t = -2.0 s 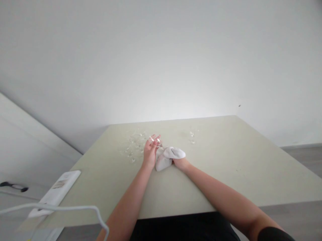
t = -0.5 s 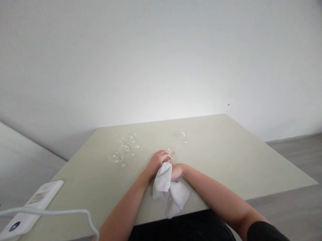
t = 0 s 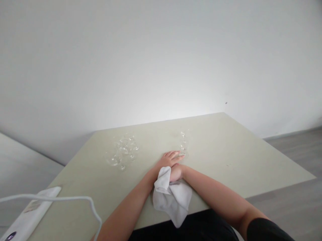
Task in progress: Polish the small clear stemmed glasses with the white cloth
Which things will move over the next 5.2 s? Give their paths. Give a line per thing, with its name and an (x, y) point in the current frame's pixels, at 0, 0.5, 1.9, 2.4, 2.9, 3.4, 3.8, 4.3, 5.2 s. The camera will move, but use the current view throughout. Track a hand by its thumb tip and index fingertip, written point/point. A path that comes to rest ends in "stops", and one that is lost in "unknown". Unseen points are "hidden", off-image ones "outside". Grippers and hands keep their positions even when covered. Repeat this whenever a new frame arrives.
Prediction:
white cloth: (170, 195) (171, 194) (163, 163) (169, 159) (168, 162) (167, 166) (167, 167) (167, 168) (167, 162)
small clear stemmed glass: (112, 160) (112, 160) (113, 159) (160, 151) (160, 156) (159, 157) (158, 157) (158, 155) (160, 154)
left hand: (178, 164)/(184, 157) (185, 161)/(191, 154) (127, 156)/(113, 152) (158, 156)/(161, 146) (157, 160)/(156, 158) (158, 158)/(158, 154) (156, 155)/(157, 151) (158, 155)/(159, 150) (159, 155)/(159, 150)
right hand: (157, 156)/(155, 156) (157, 158)/(154, 156) (171, 145)/(157, 158) (162, 154)/(160, 149) unknown

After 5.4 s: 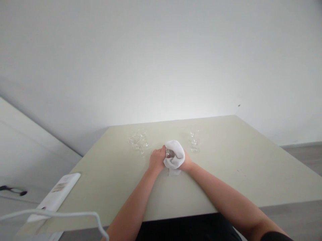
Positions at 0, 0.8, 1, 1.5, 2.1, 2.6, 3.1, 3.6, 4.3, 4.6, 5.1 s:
white cloth: (175, 157) (174, 163) (174, 161) (174, 159) (173, 157) (172, 163) (173, 165) (172, 165) stops
left hand: (167, 153)/(165, 148) (165, 151)/(167, 148) (166, 151)/(168, 147) (166, 152)/(166, 150) (165, 153)/(163, 151) (165, 155)/(167, 153) stops
right hand: (168, 161)/(168, 148) (169, 152)/(170, 156) (167, 159)/(170, 158) (167, 163)/(169, 157) (169, 164)/(167, 155) (167, 159)/(166, 156) (167, 160)/(168, 162) (167, 160)/(169, 164) (167, 161)/(171, 165) (166, 161)/(170, 165) (168, 158)/(169, 162)

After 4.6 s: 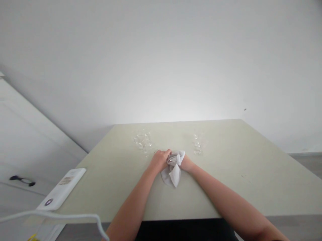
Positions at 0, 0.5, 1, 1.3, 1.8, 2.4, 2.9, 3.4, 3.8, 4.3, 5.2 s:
white cloth: (174, 169) (173, 168) (175, 163) (175, 160) (175, 166) (175, 170) (173, 173) (174, 174) (175, 175) (174, 176) (172, 177)
small clear stemmed glass: (170, 159) (170, 159) (170, 158) (163, 149) (168, 151) (171, 149) (169, 150) stops
left hand: (167, 160)/(170, 156) (168, 158)/(170, 156) (168, 158)/(170, 155) (168, 150)/(164, 143) (175, 154)/(170, 145) (170, 150)/(169, 143) (169, 151)/(168, 145) (169, 151)/(170, 144) (171, 152)/(172, 145) (174, 154)/(174, 152) (170, 153)/(172, 147)

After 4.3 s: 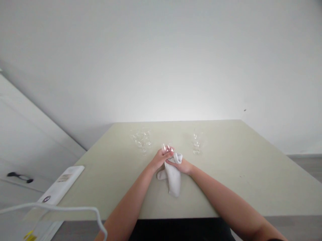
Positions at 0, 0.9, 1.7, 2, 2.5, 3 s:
white cloth: (173, 175) (171, 176) (170, 173) (171, 167) (171, 166) (172, 205)
small clear stemmed glass: (168, 151) (168, 150) (168, 148) (163, 145) (165, 145) (176, 151)
left hand: (174, 153)/(174, 151) (169, 152)/(172, 146) (172, 153)/(170, 144) (167, 147)/(164, 140) (170, 151)/(163, 137) (181, 160)/(177, 147)
right hand: (166, 161)/(164, 158) (167, 159)/(164, 158) (167, 158)/(163, 155) (170, 153)/(169, 156) (169, 155)/(169, 153) (170, 208)/(163, 201)

